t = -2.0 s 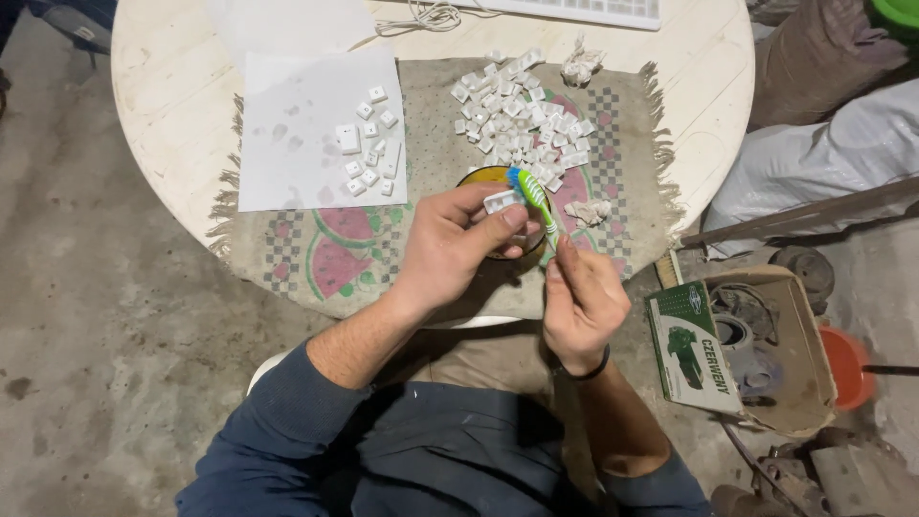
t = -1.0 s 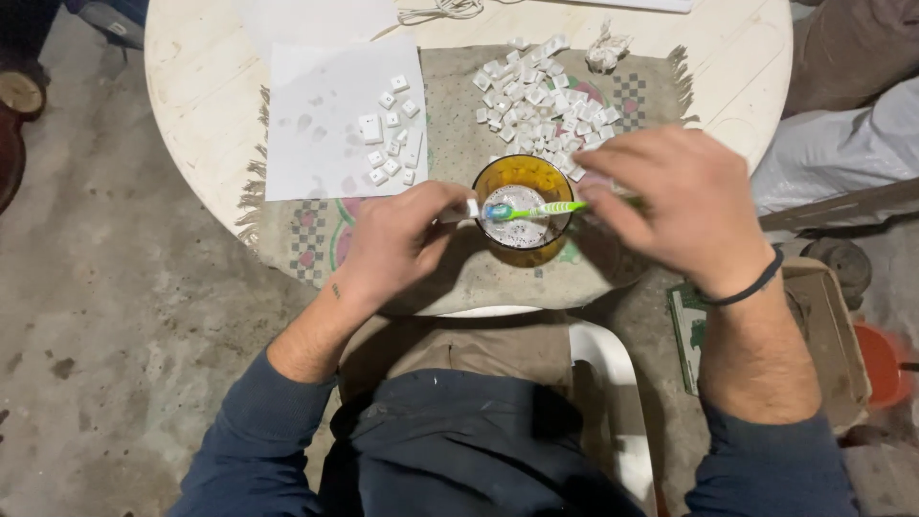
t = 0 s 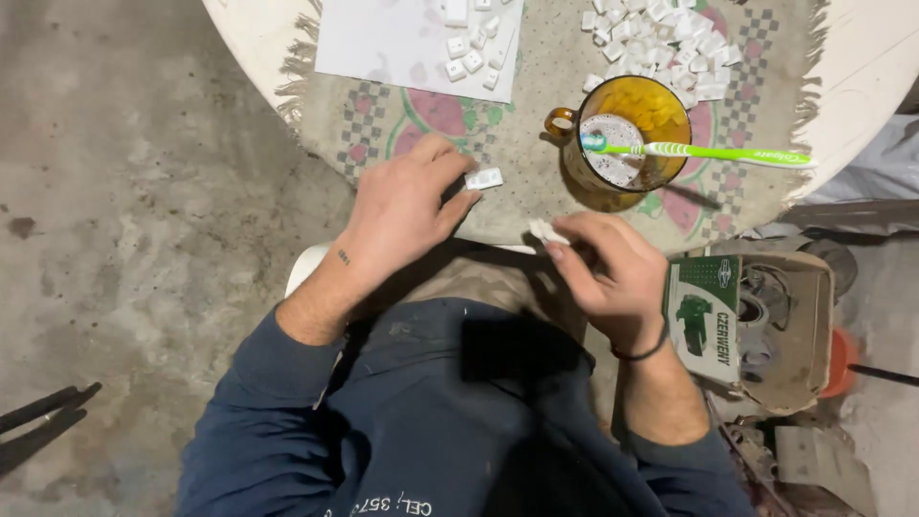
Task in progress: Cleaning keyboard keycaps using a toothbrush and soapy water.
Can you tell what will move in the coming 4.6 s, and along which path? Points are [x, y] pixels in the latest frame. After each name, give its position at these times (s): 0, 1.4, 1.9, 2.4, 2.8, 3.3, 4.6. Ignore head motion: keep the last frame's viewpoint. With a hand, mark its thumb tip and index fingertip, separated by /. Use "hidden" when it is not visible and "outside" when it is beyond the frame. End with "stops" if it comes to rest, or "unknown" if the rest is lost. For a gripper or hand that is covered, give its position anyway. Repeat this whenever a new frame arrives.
wide white keycap: [484, 178] [488, 176] [491, 167] [480, 161] [475, 157] [477, 153] [496, 179]
small crumpled white tissue: [546, 233] [496, 163] [503, 168] [526, 180] [496, 176] [493, 173] [554, 174]
left hand: [475, 195]/[468, 169] [486, 191]/[491, 167] [483, 182]/[498, 154] [467, 167]/[489, 143] [464, 161]/[485, 134] [464, 151]/[487, 131] [489, 184]/[500, 167]
right hand: [555, 243]/[566, 223] [501, 183]/[513, 158] [519, 189]/[533, 166] [523, 189]/[534, 160] [495, 187]/[505, 157] [491, 198]/[498, 174] [556, 205]/[571, 178]

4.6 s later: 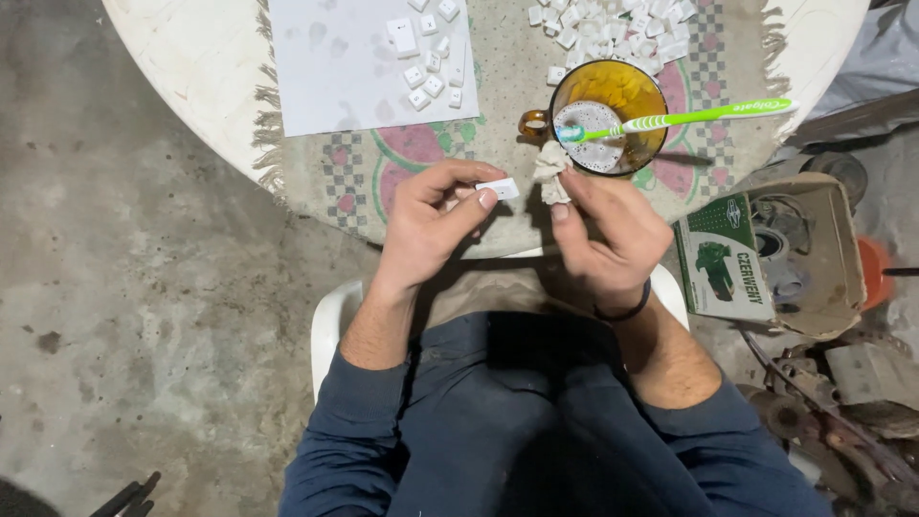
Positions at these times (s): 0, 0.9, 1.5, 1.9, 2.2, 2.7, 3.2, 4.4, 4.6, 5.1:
wide white keycap: [497, 190] [498, 200] [492, 203] [493, 192] [500, 191] [503, 201] [497, 205] [491, 206] [493, 199] [466, 201]
small crumpled white tissue: [553, 174] [512, 170] [512, 181] [511, 177] [531, 193] [522, 189] [514, 195] [508, 205] [512, 211] [526, 215]
left hand: [491, 196]/[498, 178] [503, 218]/[500, 202] [499, 216]/[497, 201] [498, 212]/[499, 190] [496, 206]/[498, 176] [492, 212]/[495, 191] [496, 206]/[496, 195] [491, 213]/[488, 193] [486, 206]/[484, 192] [451, 199]/[453, 182]
right hand: [561, 203]/[571, 175] [523, 198]/[533, 173] [520, 217]/[517, 189] [514, 212]/[514, 184] [545, 210]/[559, 188] [519, 218]/[525, 200] [522, 214]/[525, 193] [505, 211]/[519, 192] [511, 217]/[522, 199] [526, 221]/[532, 203]

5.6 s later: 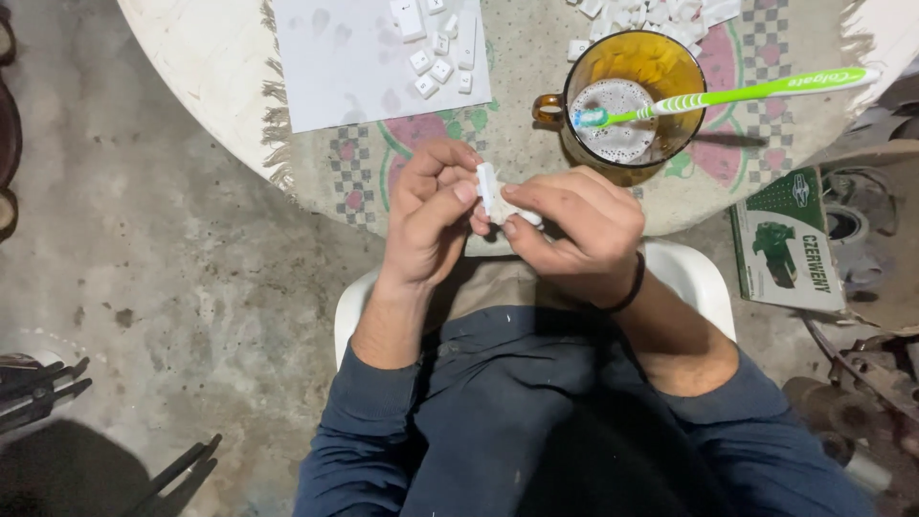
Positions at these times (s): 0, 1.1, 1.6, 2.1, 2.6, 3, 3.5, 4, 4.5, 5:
wide white keycap: [487, 190] hidden hidden hidden [470, 261] [365, 200] [364, 113] [416, 115] [427, 116] [385, 92]
small crumpled white tissue: [511, 208] [589, 306] [639, 463] [602, 336] [534, 287] [544, 272] [540, 264] [548, 257] [561, 257] [561, 256]
left hand: [467, 186]/[472, 162] [530, 328]/[571, 300] [571, 431]/[619, 434] [600, 376]/[638, 354] [459, 268]/[459, 255] [346, 208]/[353, 190] [330, 116]/[338, 93] [341, 94]/[328, 74] [413, 122]/[411, 113] [365, 92]/[371, 86]
right hand: [512, 214]/[517, 191] [570, 312]/[597, 273] [714, 477]/[694, 468] [612, 372]/[626, 329] [543, 312]/[562, 280] [551, 289]/[565, 265] [547, 282]/[557, 259] [554, 275]/[565, 251] [568, 269]/[581, 248] [570, 271]/[579, 249]

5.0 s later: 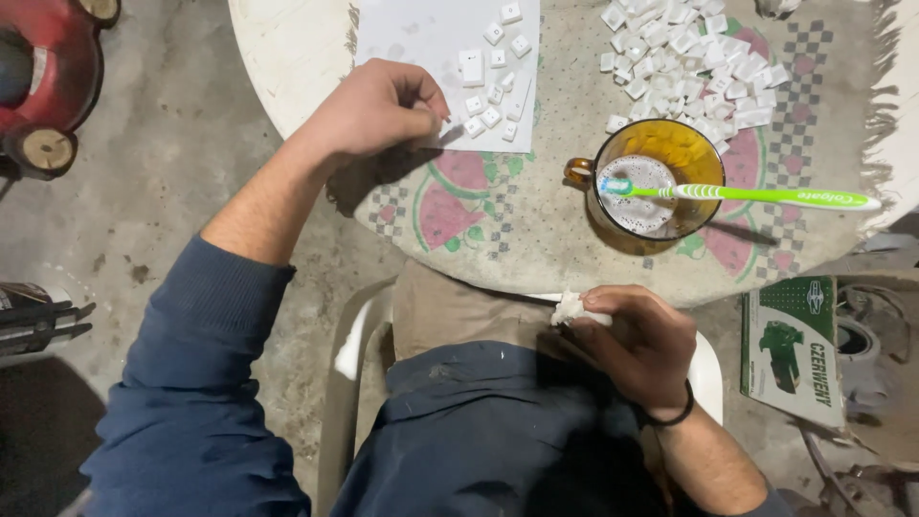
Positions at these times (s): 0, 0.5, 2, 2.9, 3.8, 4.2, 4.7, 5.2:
wide white keycap: [449, 129] [446, 129] [454, 148] stops
small crumpled white tissue: [574, 309] [574, 311] [555, 294] [391, 109] [399, 124] [389, 117] [378, 92] [368, 82]
left hand: [432, 125]/[439, 121] [414, 126]/[442, 107] [362, 335]/[399, 248] [356, 118]/[343, 33] [331, 151]/[325, 121] [329, 153]/[326, 126] [318, 149]/[314, 119] [378, 92]/[377, 58]
right hand: [580, 325]/[592, 306] [589, 319]/[607, 303] [567, 305]/[585, 285] [406, 106]/[388, 83] [437, 141]/[400, 129] [428, 141]/[389, 117] [423, 78]/[374, 64] [378, 72]/[375, 47]

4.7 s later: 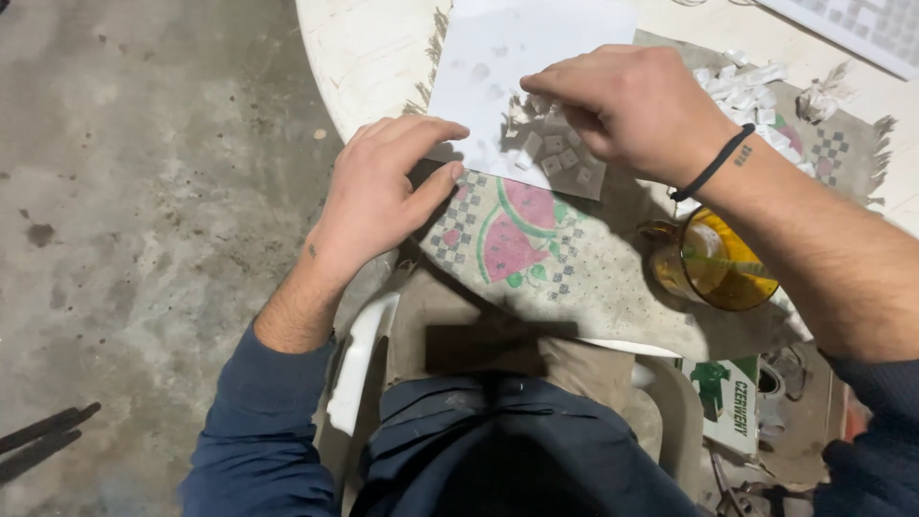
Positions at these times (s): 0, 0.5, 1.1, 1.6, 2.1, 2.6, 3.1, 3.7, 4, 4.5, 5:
small crumpled white tissue: [523, 111] [551, 119] [545, 155] [541, 143] [558, 138] [619, 234] [676, 188] [697, 172] [818, 32] [823, 48] [830, 65]
long white spacebar keycap: [750, 79] [750, 79] [750, 79] [750, 79] [750, 79] [750, 79] [750, 79] [750, 79] [750, 79] [745, 105] [739, 137]
left hand: [460, 170]/[461, 135] [565, 131]/[566, 89] [550, 157]/[553, 148] [563, 137]/[564, 118] [573, 132]/[580, 125] [618, 234]/[649, 226] [686, 189]/[699, 176] [691, 173]/[720, 164] [816, 51]/[855, 20] [890, 58]/[878, 39] [909, 54]/outside
right hand: [579, 108]/[531, 81] [584, 114]/[594, 89] [646, 436]/[626, 409] [615, 400]/[614, 388] [623, 383]/[618, 367] [617, 374]/[607, 358] [599, 414]/[593, 394] [607, 394]/[603, 369] [629, 356]/[628, 334] [647, 360]/[648, 339] [652, 363]/[645, 344]

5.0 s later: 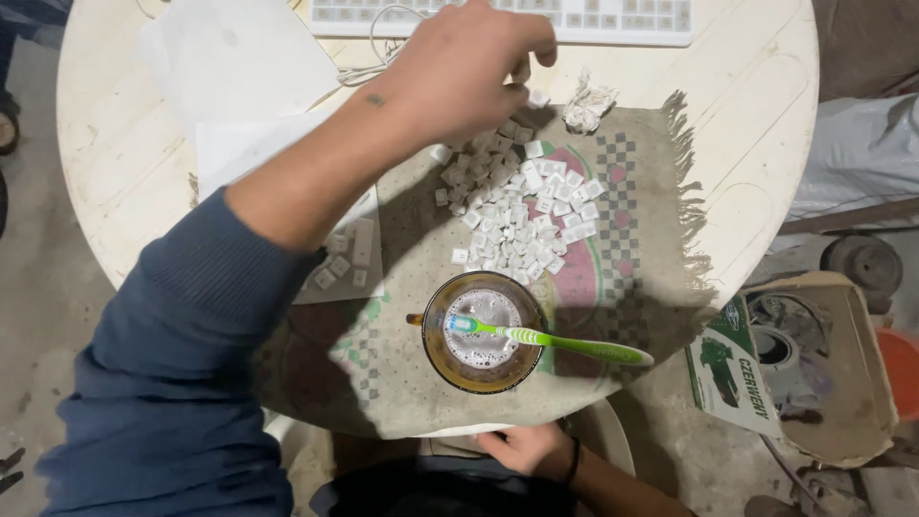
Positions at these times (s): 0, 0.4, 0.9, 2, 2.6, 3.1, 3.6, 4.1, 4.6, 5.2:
green and white toothbrush: [550, 340] [550, 340] [550, 340] [550, 358] [591, 380] [495, 425] [533, 390] [533, 380] [506, 416] [529, 405]
long white spacebar keycap: [467, 195] [442, 243] [459, 418] [331, 407] [425, 385] [442, 364] [452, 370] [450, 375] [451, 366] [450, 374]
left hand: [505, 87]/[531, 59] [368, 265]/[373, 247] [376, 470]/[379, 438] [286, 436]/[268, 405] [385, 446]/[362, 421] [431, 441]/[400, 432] [445, 442]/[413, 440] [443, 445]/[405, 444] [438, 434]/[401, 426] [439, 441]/[401, 435]
right hand: [476, 435]/[463, 417] outside/[457, 505] [465, 500]/[468, 477] [575, 404]/[528, 359] [614, 445]/[600, 410] [523, 473]/[513, 448] [552, 451]/[549, 421] [538, 455]/[535, 422] [513, 465]/[511, 457] [540, 468]/[539, 453]

